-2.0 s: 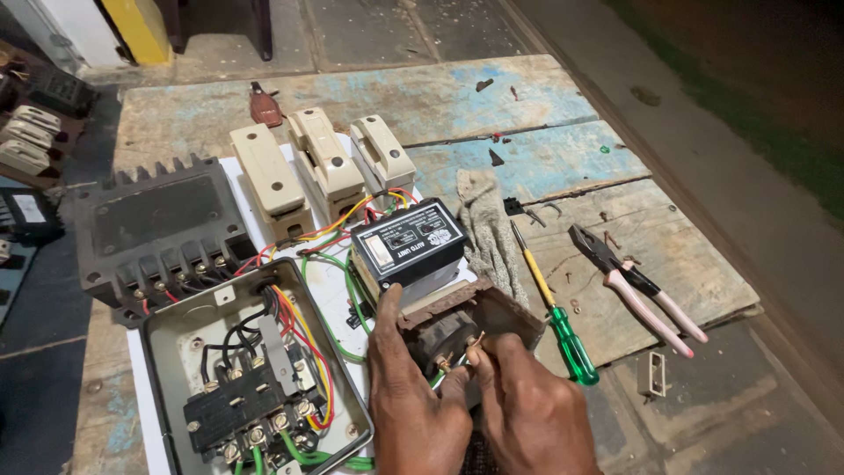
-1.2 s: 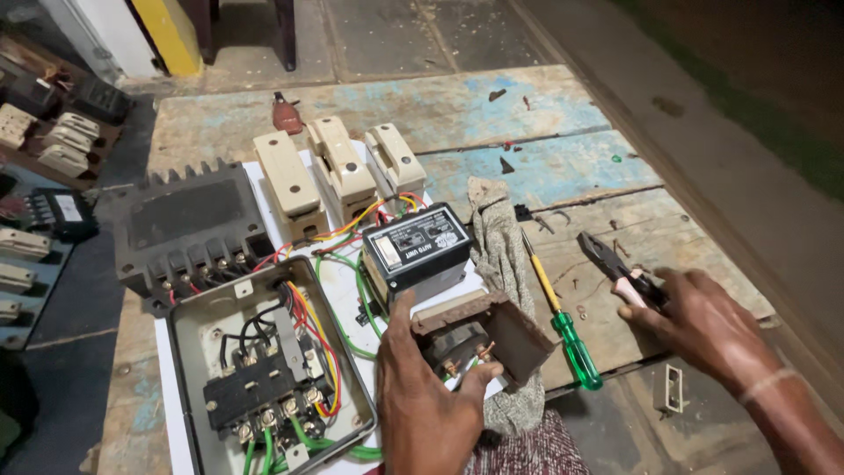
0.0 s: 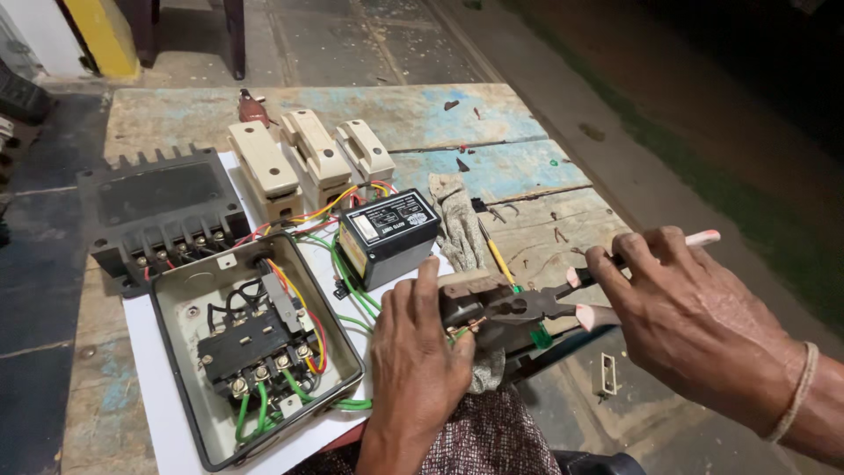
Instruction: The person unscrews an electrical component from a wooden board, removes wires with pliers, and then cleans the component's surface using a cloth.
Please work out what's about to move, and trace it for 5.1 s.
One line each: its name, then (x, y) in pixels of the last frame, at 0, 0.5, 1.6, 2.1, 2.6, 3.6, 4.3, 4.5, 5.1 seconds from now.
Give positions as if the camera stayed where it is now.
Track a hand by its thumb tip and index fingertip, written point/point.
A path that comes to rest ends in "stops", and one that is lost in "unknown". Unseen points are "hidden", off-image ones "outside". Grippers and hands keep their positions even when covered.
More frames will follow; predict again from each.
pink-handled pliers: (570, 298) (561, 306) (593, 325) (569, 307) (565, 302) (571, 313) (557, 287) (562, 290) (558, 295)
left hand: (470, 340)/(425, 258) (473, 342)/(433, 256) (463, 335)/(414, 251) (463, 334)/(409, 246) (460, 338)/(411, 246) (459, 338)/(412, 255) (463, 333)/(408, 242) (464, 332)/(406, 243) (463, 332)/(421, 272)
right hand: (644, 307)/(610, 255) (619, 300)/(622, 278) (644, 357)/(622, 326) (640, 315)/(610, 259) (614, 296)/(599, 245) (619, 323)/(612, 316) (607, 270)/(575, 221) (611, 272)/(596, 225) (602, 305)/(638, 285)

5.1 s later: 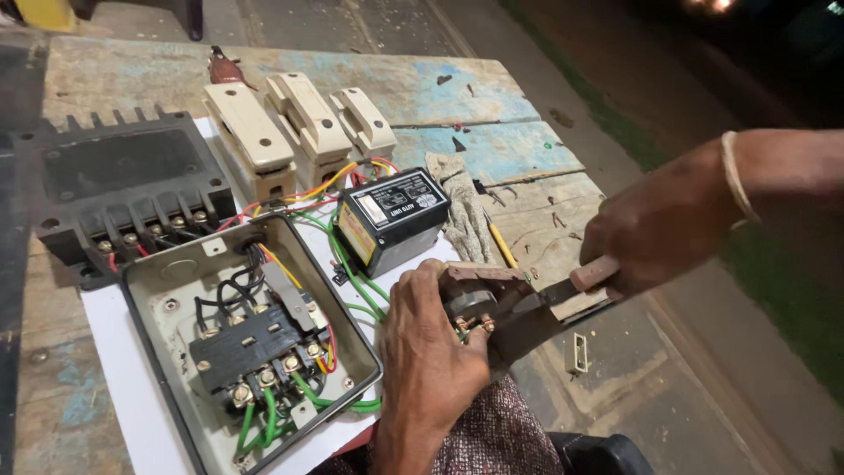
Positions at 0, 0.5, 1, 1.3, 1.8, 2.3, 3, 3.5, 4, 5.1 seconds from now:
pink-handled pliers: (570, 288) (630, 236) (571, 247) (559, 248) (568, 255) stops
round meter in rusty metal bracket: (483, 306) (485, 302) (468, 300) (465, 296) (468, 296) (465, 293) (467, 288) (464, 289) stops
small brass nut: hidden hidden (532, 280) (532, 280) hidden hidden (466, 338) (450, 327) (446, 331) (446, 335)
left hand: (478, 329)/(435, 265) (482, 322)/(434, 264) (472, 321)/(412, 253) (482, 323)/(398, 241) (479, 324)/(409, 226) (470, 314)/(404, 271) (463, 317)/(398, 250) (440, 334)/(395, 258) (441, 335)/(396, 259) (445, 337)/(403, 263)
right hand: (622, 299)/(656, 278) (658, 269)/(643, 256) (589, 264)/(597, 260) (571, 258)/(581, 246) (557, 287)/(546, 262) (543, 285)/(544, 273) (480, 343)/(478, 329) (469, 332)/(461, 314) (462, 335)/(457, 315) (458, 340)/(461, 318)

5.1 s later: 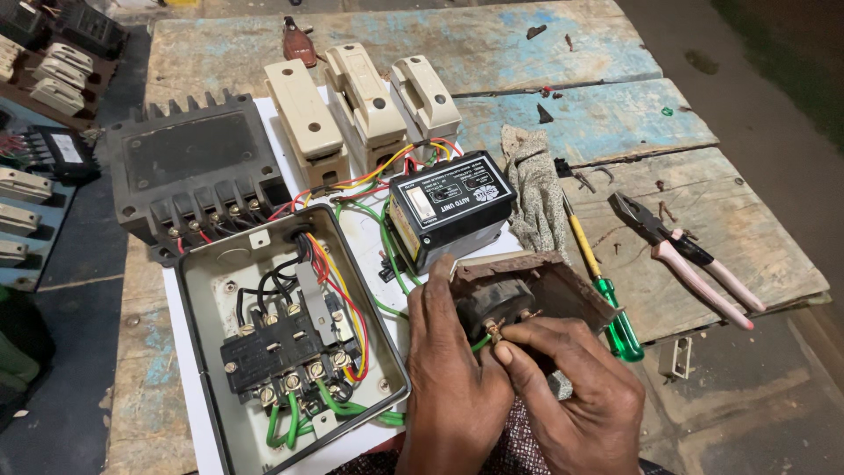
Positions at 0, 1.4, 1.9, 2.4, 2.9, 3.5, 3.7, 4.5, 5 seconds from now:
left hand: (490, 343)/(447, 256) (485, 340)/(447, 251) (487, 343)/(446, 252) (483, 334)/(447, 253) (483, 348)/(450, 256) (475, 348)/(453, 259) (475, 349)/(452, 259) (474, 351)/(456, 259) (484, 348)/(455, 259)
right hand: (505, 350)/(511, 325) (504, 348)/(512, 329) (507, 351)/(510, 334) (509, 351)/(515, 346) (506, 353)/(523, 345) (507, 340)/(522, 345) (509, 335)/(527, 349) (509, 340)/(520, 347) (507, 356)/(519, 346)

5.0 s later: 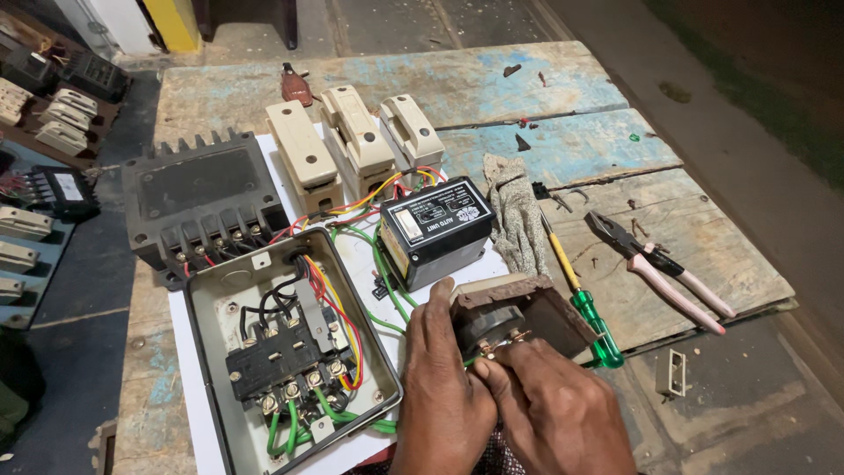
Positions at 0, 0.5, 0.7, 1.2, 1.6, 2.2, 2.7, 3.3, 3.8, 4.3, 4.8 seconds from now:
pink-handled pliers: (648, 261) (648, 261) (648, 261) (648, 261) (648, 261) (648, 261) (656, 260) (669, 254) (621, 316) (614, 312) (616, 319)
round meter in rusty metal bracket: (509, 318) (510, 318) (511, 318) (510, 317) (510, 317) (513, 318) (524, 320) (526, 311) (526, 317) (532, 323) (532, 328)
left hand: (471, 363)/(441, 279) (474, 357)/(442, 280) (476, 362)/(444, 280) (472, 361)/(444, 280) (474, 360)/(445, 281) (468, 360)/(450, 287) (475, 356)/(473, 269) (488, 337)/(489, 242) (493, 326)/(493, 241) (501, 332)/(506, 254) (494, 340)/(504, 257)
right hand: (491, 368)/(502, 359) (489, 360)/(511, 370) (490, 365)/(515, 366) (492, 358)/(512, 367) (493, 360)/(513, 363) (494, 352)/(511, 368) (668, 295)/(694, 262) (688, 284)/(659, 271) (671, 352)/(632, 297) (678, 327)/(648, 263) (679, 341)/(665, 272)

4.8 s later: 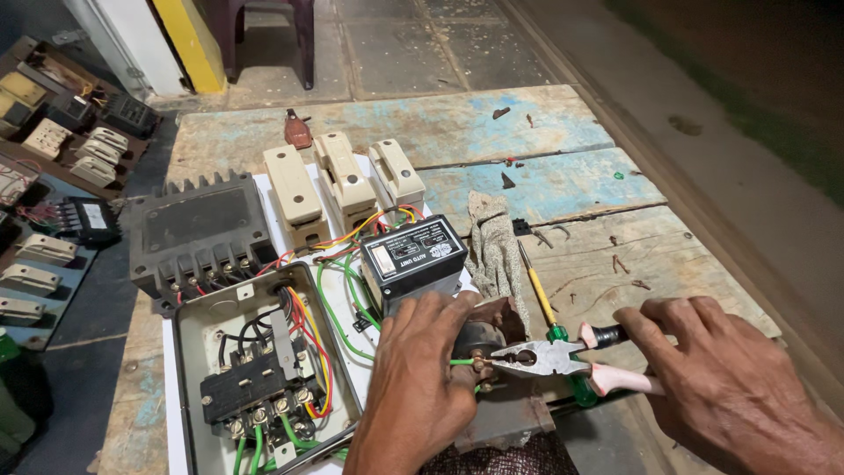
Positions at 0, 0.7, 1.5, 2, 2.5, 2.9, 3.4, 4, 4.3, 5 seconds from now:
pink-handled pliers: (587, 359) (599, 407) (587, 378) (585, 394) (645, 356) (615, 290) (600, 285) stops
round meter in rusty metal bracket: (491, 367) (493, 368) (491, 366) (489, 368) (490, 363) (477, 344) (474, 335) (469, 333) (469, 334) (466, 341)
left hand: (455, 377)/(466, 298) (450, 379)/(469, 306) (451, 374)/(464, 299) (443, 375)/(474, 306) (476, 363)/(457, 294) (454, 352)/(435, 286) (446, 375)/(433, 288) (438, 371)/(427, 297) (436, 373)/(424, 296) (428, 372)/(411, 294)
right hand: (650, 382)/(636, 313) (652, 436)/(610, 441) (642, 413)/(620, 340) (632, 440)/(605, 410) (665, 389)/(634, 381) (622, 317)/(634, 296) (509, 377)/(511, 370) (469, 371)/(472, 367) (465, 370)/(469, 366) (613, 328)/(633, 318)

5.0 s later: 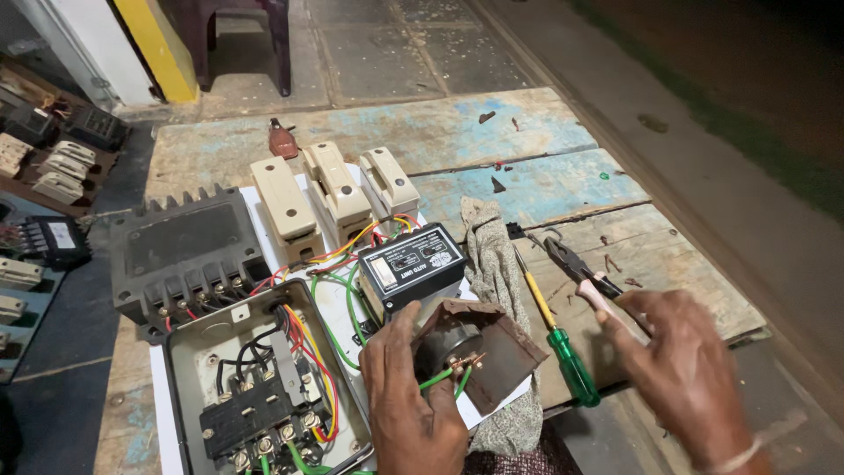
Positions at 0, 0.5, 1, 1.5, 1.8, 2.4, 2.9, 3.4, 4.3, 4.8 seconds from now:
pink-handled pliers: (596, 286) (598, 285) (570, 421) (528, 456) (533, 458) (532, 469) (571, 451) (571, 312) (560, 291) (567, 285)
round meter in rusty metal bracket: (470, 351) (469, 354) (468, 357) (471, 356) (472, 352) (474, 352) (472, 359) (492, 381) (486, 369) (488, 364)
left hand: (432, 385)/(411, 306) (442, 379)/(413, 318) (437, 386)/(417, 320) (437, 392)/(420, 320) (441, 393)/(422, 322) (444, 395)/(433, 329) (435, 397)/(430, 321) (456, 409)/(456, 308) (477, 424)/(427, 364) (469, 409)/(435, 366)
right hand: (611, 329)/(628, 317) (616, 313)/(626, 315) (555, 443)/(552, 401) outside/(557, 442) (540, 474)/(565, 447) outside/(565, 456) (590, 474)/(598, 435) (524, 369)/(521, 320) (517, 334)/(526, 309) (522, 330)/(535, 296)

